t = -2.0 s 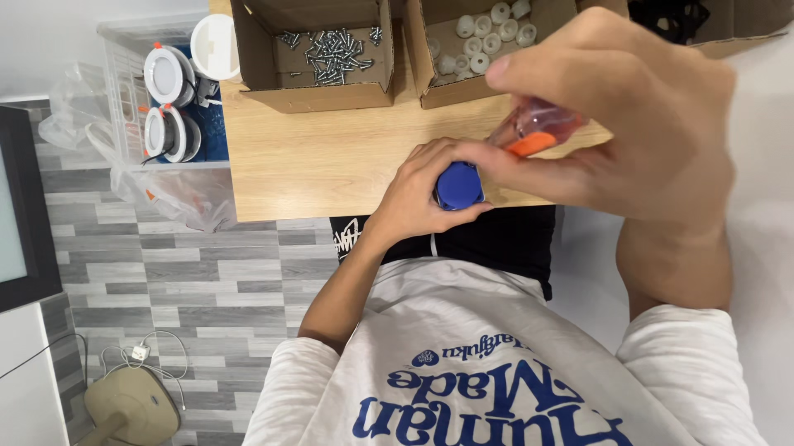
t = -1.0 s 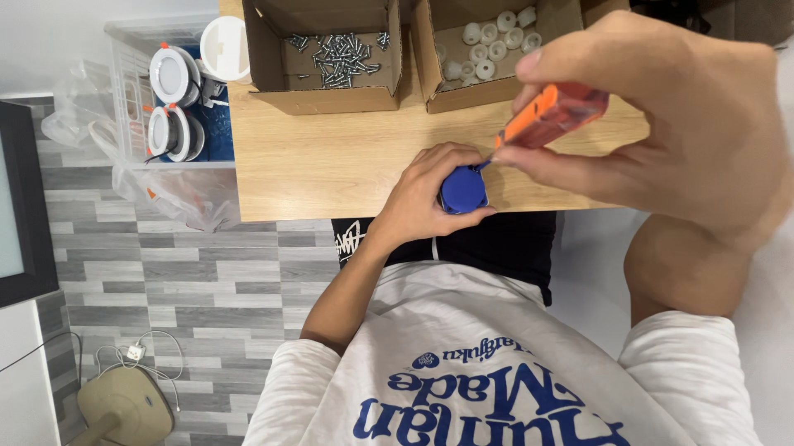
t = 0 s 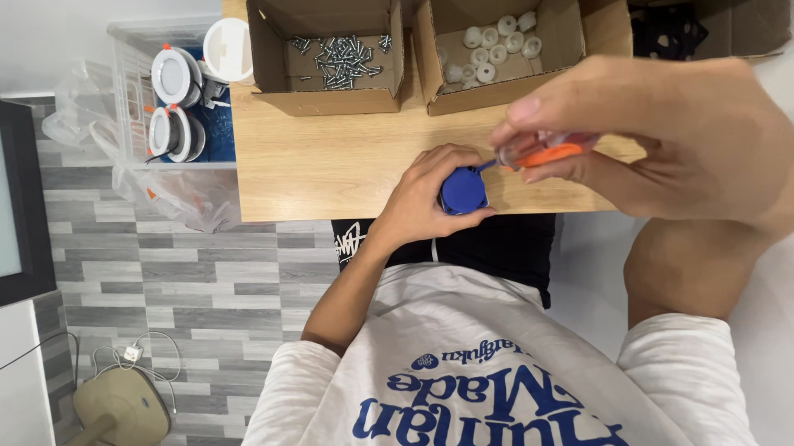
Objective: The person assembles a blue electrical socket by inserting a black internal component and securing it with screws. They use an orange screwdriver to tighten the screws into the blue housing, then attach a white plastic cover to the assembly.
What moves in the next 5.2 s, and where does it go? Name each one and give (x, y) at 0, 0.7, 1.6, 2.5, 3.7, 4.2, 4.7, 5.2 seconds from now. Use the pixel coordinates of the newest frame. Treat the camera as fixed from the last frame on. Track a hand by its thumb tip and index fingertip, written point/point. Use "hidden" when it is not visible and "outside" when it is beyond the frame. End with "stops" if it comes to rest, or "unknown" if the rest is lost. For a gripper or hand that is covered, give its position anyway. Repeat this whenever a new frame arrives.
orange-handled screwdriver: (521, 154) (516, 141) (500, 152) (502, 157) (526, 135) (517, 174) (528, 174) (566, 100)
left hand: (494, 214)/(485, 164) (493, 213)/(479, 171) (492, 210)/(480, 163) (495, 213)/(482, 168) (493, 215)/(481, 167) (495, 214)/(484, 170) (494, 208)/(479, 165) (499, 207)/(464, 156)
right hand: (547, 148)/(523, 121) (449, 129)/(516, 77) (479, 116)/(504, 126) (479, 169)/(497, 121) (481, 126)/(531, 76) (502, 198)/(516, 153) (481, 161)/(552, 147) (588, 123)/(628, 96)

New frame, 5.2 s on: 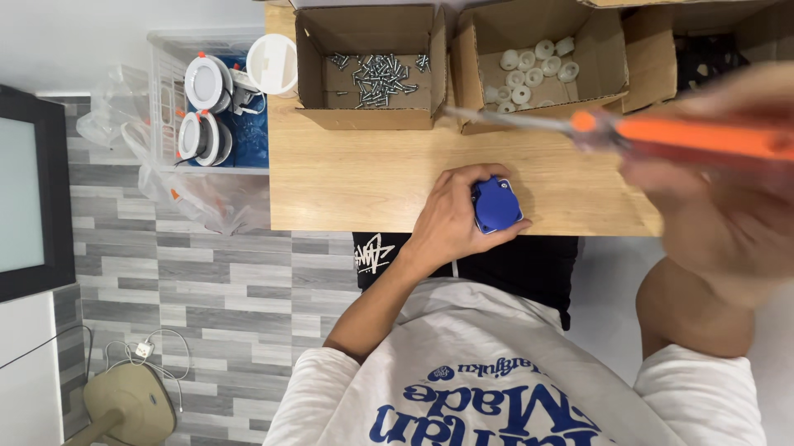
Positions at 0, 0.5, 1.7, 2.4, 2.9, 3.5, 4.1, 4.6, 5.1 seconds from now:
blue electrical socket: (496, 206) (496, 185) stops
orange-handled screwdriver: (608, 130) (473, 75) (578, 109) (569, 112) (587, 122) (598, 137) (617, 149) (619, 166) (642, 221)
small silver screw: (504, 185) (509, 167) stops
small silver screw: hidden hidden (415, 79) (400, 78) (410, 83) (423, 97) (432, 111) (439, 127) (446, 181)
left hand: (527, 228)/(494, 176) (524, 214)/(494, 155) (430, 82)/(410, 58) (394, 75)/(404, 60) (406, 78)/(409, 73) (412, 88)/(411, 67) (428, 103)/(429, 94) (428, 111)/(427, 103) (445, 157)/(443, 150)
right hand: (630, 154)/(673, 130) (482, 87)/(516, 70) (621, 119)/(729, 112) (615, 130)/(716, 115) (638, 143)/(740, 130) (638, 170)/(728, 171) (674, 176)/(729, 182) (672, 198)/(754, 210) (690, 244)/outside

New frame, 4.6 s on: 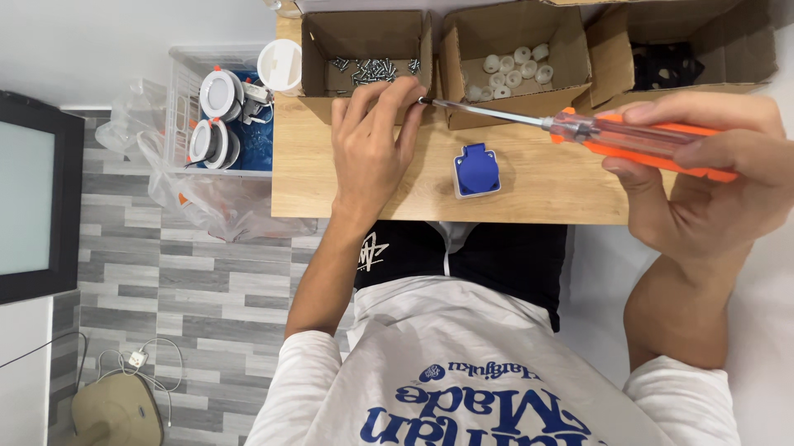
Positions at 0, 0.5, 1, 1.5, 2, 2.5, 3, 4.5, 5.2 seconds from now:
blue electrical socket: (476, 171) (476, 171) (475, 182) (471, 181) (473, 184) stops
orange-handled screwdriver: (576, 128) (591, 164) (604, 192) (573, 166) (549, 158) (545, 144) (539, 160) (541, 144) (530, 146)
small silver screw: (423, 100) (429, 146) (488, 231) (495, 215) (499, 210) (495, 191) (494, 204) (497, 186) (494, 183)
left hand: (417, 96)/(414, 85) (432, 136)/(428, 125) (465, 209)/(495, 171) (484, 214)/(485, 161) (492, 221)/(497, 175) stops
right hand: (621, 152)/(688, 157) (633, 183)/(714, 158) (636, 162)/(757, 141) (578, 131)/(643, 111) (553, 139)/(554, 103) (524, 95)/(607, 99) (561, 153)/(544, 135) (510, 140)/(545, 88) (547, 155)/(533, 71)

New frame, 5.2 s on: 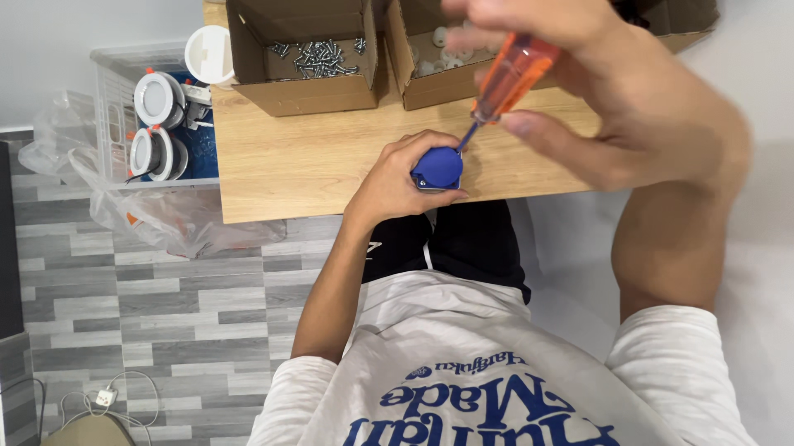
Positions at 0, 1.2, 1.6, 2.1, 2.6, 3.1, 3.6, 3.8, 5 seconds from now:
orange-handled screwdriver: (493, 104) (506, 122) (500, 101) (505, 114) (498, 106) (498, 111) (491, 101) (491, 108) (493, 115)
small silver screw: (458, 151) (458, 157) (460, 159) (464, 159) (459, 155) (460, 159) (453, 160) (450, 162) (451, 172)
right hand: (512, 114)/(486, 14) (531, 126)/(504, 53) (468, 89)/(512, 9) (529, 111)/(499, 41) (456, 88)/(510, 23) (523, 112)/(493, 42) (469, 68)/(507, 9) (471, 64)/(516, 23) (481, 102)/(523, 19)

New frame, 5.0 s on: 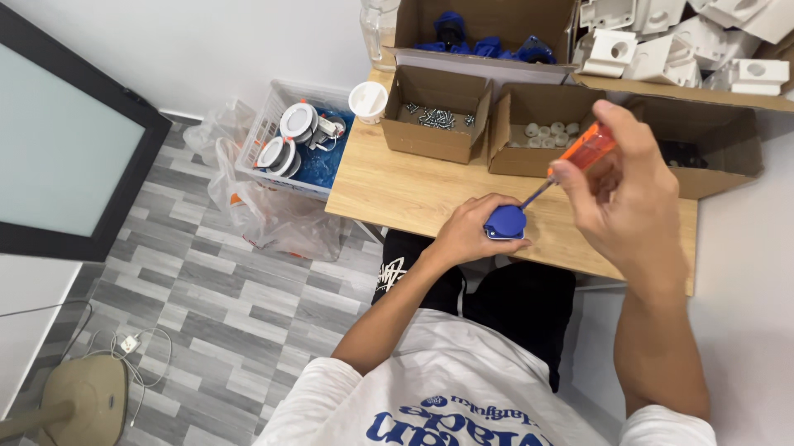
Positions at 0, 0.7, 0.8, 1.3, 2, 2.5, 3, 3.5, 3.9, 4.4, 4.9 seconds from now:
orange-handled screwdriver: (564, 168) (643, 175) (578, 128) (504, 110) (572, 162) (586, 262) (564, 283) (538, 292) (537, 287) (532, 284) (529, 288)
small silver screw: hidden hidden hidden hidden (469, 110) (476, 216) (463, 233) (439, 236) (439, 233) (436, 232) (432, 234)
left hand: (526, 246)/(518, 205) (525, 238)/(512, 201) (527, 244)/(509, 202) (528, 227)/(504, 189) (494, 209)/(476, 177) (482, 208)/(474, 179) (472, 228)/(476, 219) (439, 234)/(447, 224) (438, 233)/(448, 224) (430, 236)/(441, 228) (427, 241)/(437, 234)
right hand: (558, 161)/(598, 113) (715, 177)/(695, 154) (619, 123)/(621, 126) (525, 125)/(541, 103) (609, 178)/(644, 183) (630, 279)/(650, 279) (607, 301)/(619, 291) (558, 311)/(581, 306) (551, 303)/(578, 299) (540, 301)/(567, 306) (540, 298)/(558, 315)

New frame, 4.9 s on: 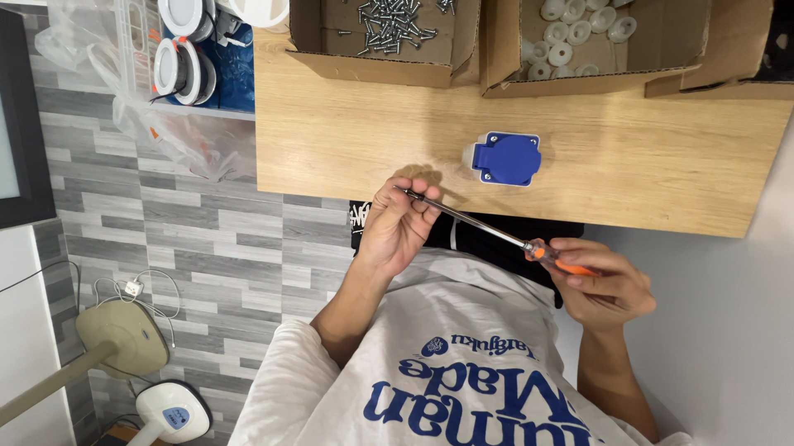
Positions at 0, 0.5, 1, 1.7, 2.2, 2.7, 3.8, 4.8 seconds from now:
blue electrical socket: (507, 160) (507, 160) (507, 160) (514, 160) (519, 170) stops
orange-handled screwdriver: (528, 248) (587, 266) (764, 214) outside outside (737, 162) (746, 169) (703, 188)
small silver screw: (494, 139) (494, 139) hidden hidden (493, 177) (497, 186) stops
small silver screw: (401, 190) (405, 209) (512, 165) (628, 188) (629, 181) (626, 178) (638, 187) (615, 183)
left hand: (396, 192)/(407, 183) (416, 216)/(427, 208) (525, 205)/(559, 164) (508, 186)/(563, 135) (547, 213)/(556, 141) (554, 227)/(563, 155) (544, 221)/(554, 153) (546, 220)/(556, 155)
right hand: (541, 259)/(563, 284) (634, 292)/(719, 297) outside outside outside (759, 174)/outside outside (778, 197)/(707, 135)

